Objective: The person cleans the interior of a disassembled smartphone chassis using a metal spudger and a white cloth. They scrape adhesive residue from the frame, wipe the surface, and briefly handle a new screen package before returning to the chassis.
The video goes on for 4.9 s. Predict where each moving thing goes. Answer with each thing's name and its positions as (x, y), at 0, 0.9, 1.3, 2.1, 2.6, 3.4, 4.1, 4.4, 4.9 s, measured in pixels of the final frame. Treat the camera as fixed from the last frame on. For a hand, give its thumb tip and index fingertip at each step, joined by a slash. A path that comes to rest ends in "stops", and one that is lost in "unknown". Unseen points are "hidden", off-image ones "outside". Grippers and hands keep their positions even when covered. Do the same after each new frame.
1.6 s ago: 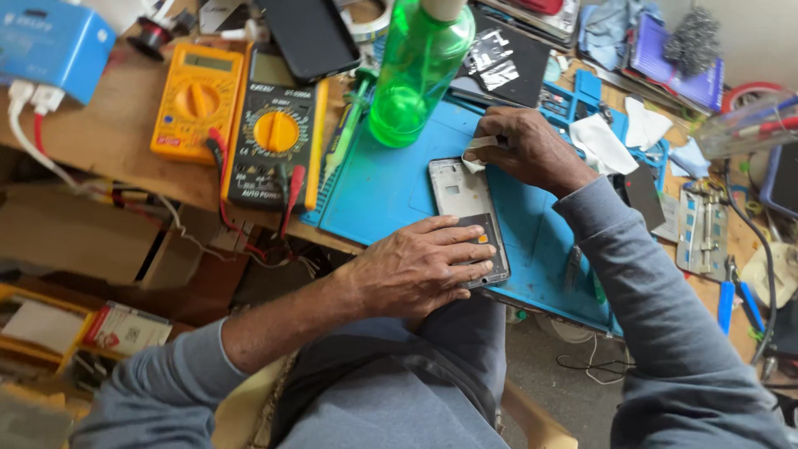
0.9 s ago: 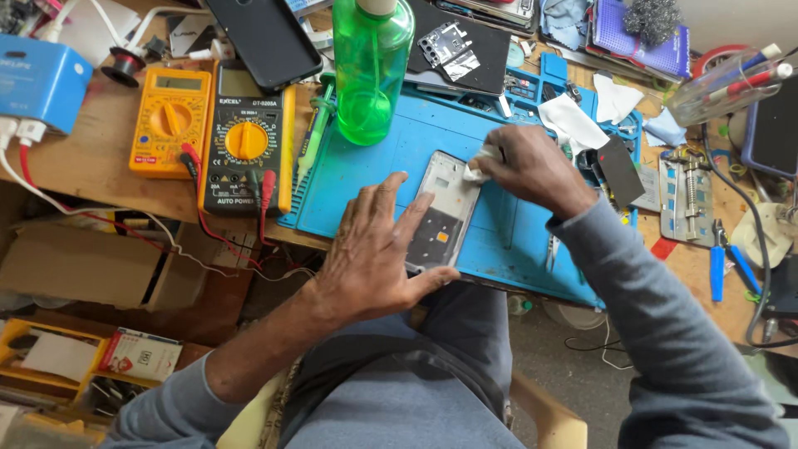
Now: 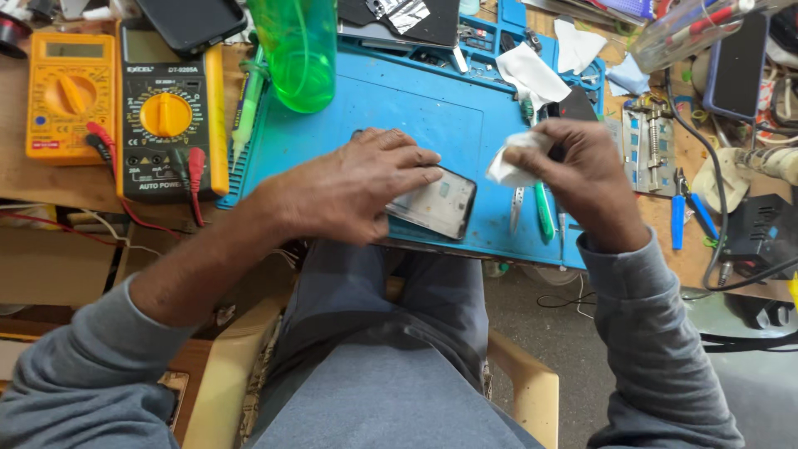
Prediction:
smartphone chassis: (418, 191) (398, 183) (394, 182) (399, 180) (399, 181) (392, 180) (389, 187) (392, 182) (399, 190)
crumpled white cloth: (515, 160) (461, 176) (419, 162) (438, 158) (387, 138) (388, 105) (411, 142) (425, 149) (379, 112)
left hand: (378, 215)/(432, 170) (384, 218)/(418, 204) (385, 218)/(418, 203) (387, 211)/(420, 202) (385, 215)/(415, 201) (379, 204)/(410, 192) (290, 144)/(276, 94) (274, 139)/(327, 91) (298, 127)/(376, 93)
right hand: (506, 158)/(505, 155) (455, 180)/(465, 174) (420, 157)/(432, 153) (441, 162)/(448, 155) (383, 128)/(383, 114) (399, 94)/(394, 79) (409, 227)/(417, 153) (407, 232)/(432, 156) (400, 131)/(396, 106)

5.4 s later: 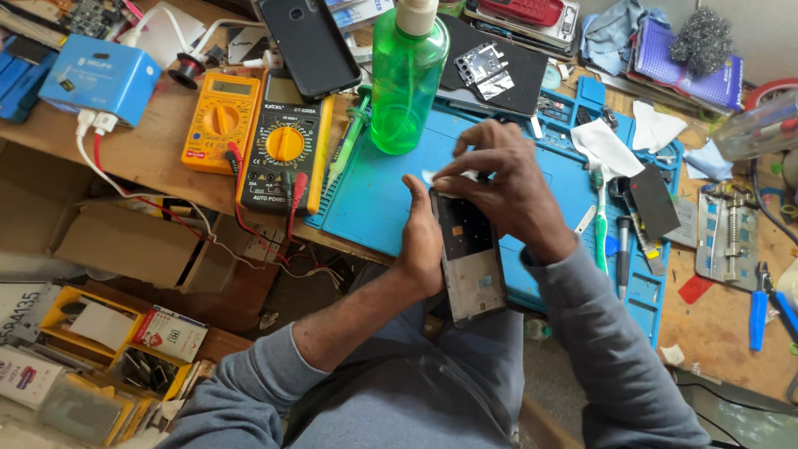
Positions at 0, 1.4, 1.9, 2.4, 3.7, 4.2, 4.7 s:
smartphone chassis: (469, 253) (465, 229) (468, 227) (470, 226) (455, 220) stops
crumpled white cloth: (443, 177) (523, 189) (528, 195) stops
metal tweezers: (583, 222) (583, 222) (583, 222) (619, 224) (494, 198) (492, 197) (491, 203)
left hand: (406, 177)/(477, 178) (405, 177)/(450, 154) (409, 176)/(448, 151) (411, 178)/(449, 152) (404, 178)/(447, 161) stops
right hand: (443, 188)/(445, 176) (541, 184)/(550, 165) (566, 264)/(590, 231) (602, 234)/(607, 224) (451, 194)/(450, 179) (450, 193)/(448, 179) (445, 197)/(446, 182)

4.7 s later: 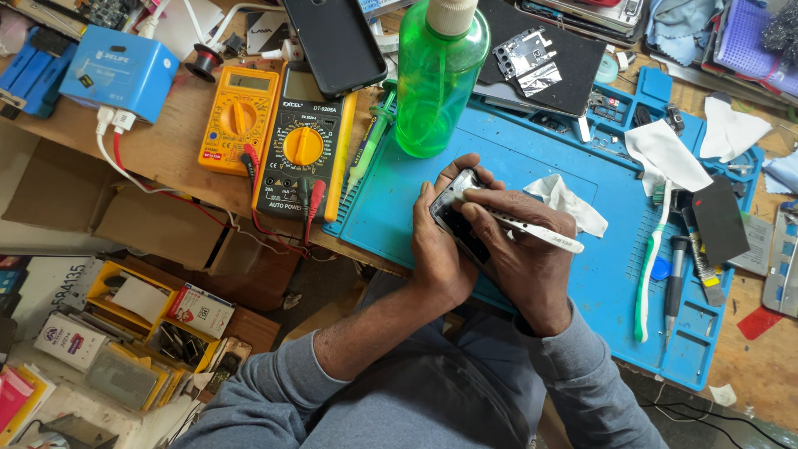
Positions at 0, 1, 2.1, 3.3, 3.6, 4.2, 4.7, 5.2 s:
smartphone chassis: (476, 231) (474, 233) (472, 232) (491, 266) (489, 256) (484, 253) (485, 254) (487, 245)
metal tweezers: (521, 224) (518, 226) (511, 230) (526, 229) (540, 280) (545, 316) (551, 344) (623, 256)
left hand: (425, 181)/(474, 162) (426, 182)/(473, 163) (427, 180)/(473, 163) (450, 178)/(512, 173) (441, 169)/(510, 168) (444, 171)/(505, 172) (448, 177)/(502, 172) (511, 296)/(636, 334)
right hand: (468, 208)/(470, 191) (467, 208)/(470, 192) (459, 214)/(461, 197) (474, 229)/(468, 211) (490, 280)/(482, 264) (496, 315)/(485, 294) (515, 348)/(503, 326) (613, 242)/(638, 216)

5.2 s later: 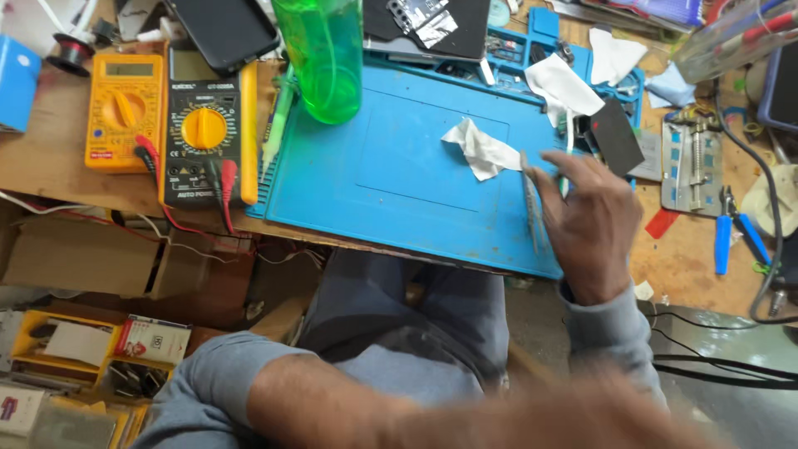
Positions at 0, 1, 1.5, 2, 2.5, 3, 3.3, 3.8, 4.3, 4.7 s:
smartphone chassis: (407, 225) (412, 206) (452, 241) (432, 218) (426, 197) (484, 174) (486, 185) (484, 189) (486, 204) (486, 204)
crumpled white cloth: (481, 150) (418, 150) (429, 156) (451, 215) (411, 249) (560, 164) stops
metal tweezers: (530, 203) (538, 222) stops
steel wool ball: outside outside outside outside outside outside outside (533, 21) hidden hidden
purple bubble-wrap screen package: (655, 9) (655, 9) (655, 9) (655, 9) (655, 9) (655, 9) (655, 9) outside (654, 5) (588, 40)
pink rubber band: hidden hidden hidden hidden hidden hidden hidden hidden (653, 6) (582, 33)
left hand: (406, 247)/(524, 255) (347, 141)/(447, 117) (383, 128)/(464, 124) (356, 120)/(434, 111) (319, 121)/(404, 107) (404, 90)/(431, 77) (453, 119)/(451, 89) (464, 176)/(454, 116) (601, 38)/outside outside
right hand: (524, 194)/(538, 166) (381, 249)/(403, 154) (436, 176)/(435, 156) (474, 228)/(457, 209) (439, 252)/(428, 235) (693, 69)/(706, 33) outside (618, 24)/outside (634, 59)/outside (564, 58)/outside

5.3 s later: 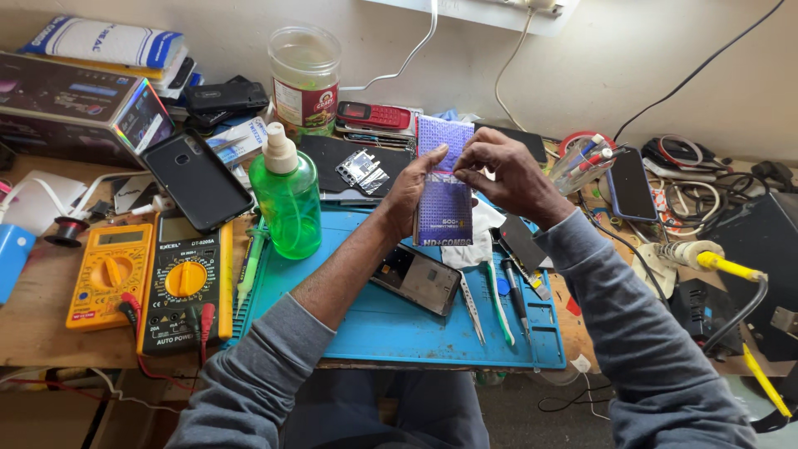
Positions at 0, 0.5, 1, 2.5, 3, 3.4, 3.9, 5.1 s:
purple bubble-wrap screen package: (444, 182) (429, 170) (440, 181) (413, 148) (411, 155) (431, 167) (439, 182) (505, 131)
white and red screen package: hidden hidden hidden hidden hidden hidden (397, 134) (422, 174)
pink rubber band: (443, 173) (430, 160) (440, 174) hidden hidden hidden hidden hidden
left hand: (444, 132)/(477, 148) (425, 126)/(457, 138) (445, 140)/(475, 155) (395, 110)/(422, 96) (377, 118)/(402, 105) (383, 121)/(437, 124) (397, 123)/(436, 125) (371, 120)/(434, 122)
right hand: (456, 178)/(461, 172) (467, 168)/(471, 163) (457, 180)/(464, 174) (453, 232)/(460, 226) (486, 263)/(481, 257) (442, 209)/(461, 188) (462, 185)/(458, 187) (520, 117)/(519, 123)

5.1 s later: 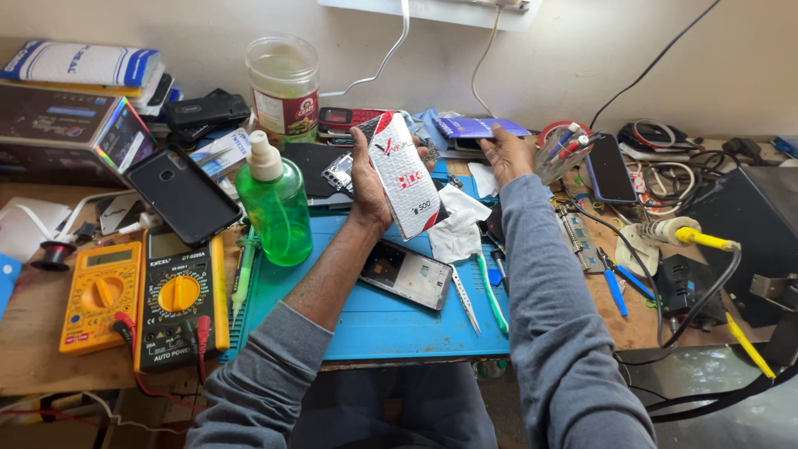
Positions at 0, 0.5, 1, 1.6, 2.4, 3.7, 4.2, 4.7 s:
purple bubble-wrap screen package: (481, 127) (516, 132) (517, 137) (485, 138) (502, 136) (432, 174) (439, 245) (429, 269)
white and red screen package: (401, 173) (406, 147) (437, 111) (429, 115) (445, 123) (471, 119) stops
green-backed replacement screen: hidden hidden hidden hidden hidden (496, 156) (493, 179) (477, 188)
left hand: (348, 125)/(410, 123) (397, 107)/(406, 89) (427, 92)/(397, 74) (506, 164)/(463, 82) (445, 111)/(417, 72) (372, 119)/(428, 132) (435, 256)/(445, 240) (438, 243)/(442, 225)
right hand: (494, 113)/(494, 118) (532, 139)/(533, 138) (530, 153)/(529, 154) (498, 160)/(493, 158) (513, 159)/(507, 153) (525, 156)/(519, 152) (530, 154)/(526, 153) (517, 158)/(510, 157)

